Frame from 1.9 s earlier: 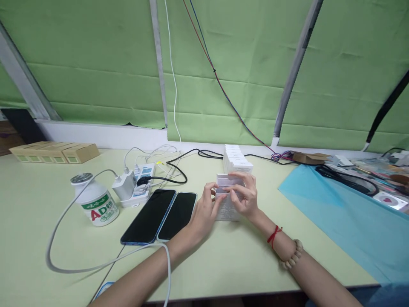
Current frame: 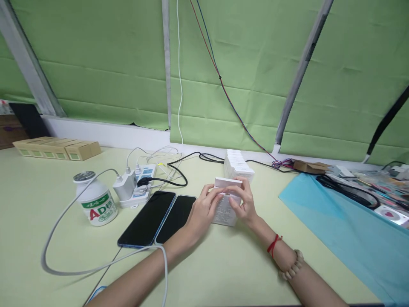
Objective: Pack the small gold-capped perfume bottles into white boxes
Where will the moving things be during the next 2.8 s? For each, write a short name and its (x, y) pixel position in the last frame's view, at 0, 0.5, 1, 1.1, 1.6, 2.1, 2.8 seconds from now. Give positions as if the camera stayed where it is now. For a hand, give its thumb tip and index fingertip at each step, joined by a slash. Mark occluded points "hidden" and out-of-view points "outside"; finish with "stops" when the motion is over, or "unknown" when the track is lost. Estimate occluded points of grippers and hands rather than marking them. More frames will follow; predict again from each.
small white box: (226, 204) (226, 204) (227, 206) (225, 207) (224, 208) (226, 210) (238, 204)
left hand: (221, 195)/(226, 192) (220, 196)/(225, 196) (226, 203)/(223, 198) (227, 205)/(226, 196) (222, 204)/(222, 189) (229, 216)/(227, 195) (230, 216)/(226, 190)
right hand: (231, 196)/(226, 191) (237, 190)/(233, 177) (234, 195)/(223, 194) (233, 197)/(222, 196) (230, 200)/(219, 196) (232, 196)/(229, 204) (251, 180)/(248, 187)

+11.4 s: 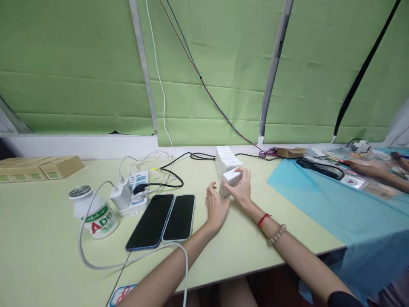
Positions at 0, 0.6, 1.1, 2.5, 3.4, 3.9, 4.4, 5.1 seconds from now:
small white box: (230, 182) (222, 188) (221, 185) (224, 186) (221, 189) stops
left hand: (227, 198)/(216, 184) (226, 189)/(218, 181) (219, 192)/(208, 179) (233, 198)/(216, 180) (231, 196)/(221, 176) (231, 199)/(227, 180) (233, 196)/(229, 181) (234, 198)/(230, 181)
right hand: (226, 182)/(236, 172) (224, 185)/(221, 176) (223, 181)/(225, 174) (230, 182)/(221, 178) (227, 190)/(220, 183) (228, 190)/(224, 192) (229, 194)/(230, 195) (235, 192)/(231, 194)

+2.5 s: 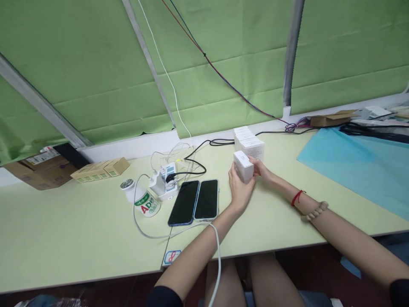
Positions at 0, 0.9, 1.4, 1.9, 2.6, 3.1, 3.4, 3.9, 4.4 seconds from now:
small white box: (243, 167) (240, 171) (238, 173) (239, 174) (240, 173) (239, 172) (237, 166) stops
left hand: (254, 177)/(234, 162) (251, 176)/(238, 157) (252, 178)/(245, 160) (254, 176)/(247, 162) (254, 177)/(249, 161) (254, 178)/(242, 160) (251, 173)/(234, 157) (247, 171)/(231, 157) (246, 172)/(232, 158)
right hand: (248, 162)/(239, 160) (245, 170)/(239, 164) (247, 170)/(244, 173) (249, 174)/(251, 175) (255, 172)/(251, 174) (252, 168)/(249, 168) (253, 162)/(250, 151) (251, 165)/(240, 160) (253, 167)/(240, 166)

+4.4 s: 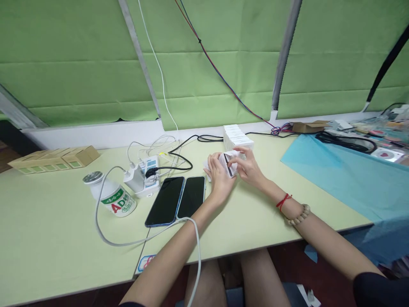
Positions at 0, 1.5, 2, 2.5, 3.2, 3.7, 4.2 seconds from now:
small white box: (224, 165) (220, 164) (218, 166) (217, 163) (220, 171) stops
gold-capped perfume bottle: hidden (230, 159) (230, 156) (246, 153) (260, 153) (260, 155) (259, 158)
left hand: (234, 171)/(222, 156) (218, 176)/(224, 154) (214, 176)/(222, 156) (212, 173)/(214, 152) (212, 178)/(224, 162) (214, 177)/(225, 162) (218, 175)/(227, 163)
right hand: (242, 166)/(229, 164) (228, 165)/(227, 161) (232, 159)/(229, 158) (239, 153)/(244, 156) (258, 154)/(258, 151) (240, 159)/(239, 161) (232, 169)/(229, 168)

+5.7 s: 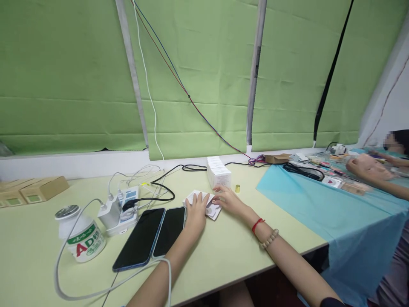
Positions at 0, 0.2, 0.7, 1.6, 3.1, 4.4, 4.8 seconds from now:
right hand: (214, 202)/(212, 201) (217, 199)/(215, 199) (243, 176)/(244, 173) (243, 191)/(243, 189) (240, 184)/(241, 178) (211, 204)/(208, 205) (212, 204)/(210, 205)

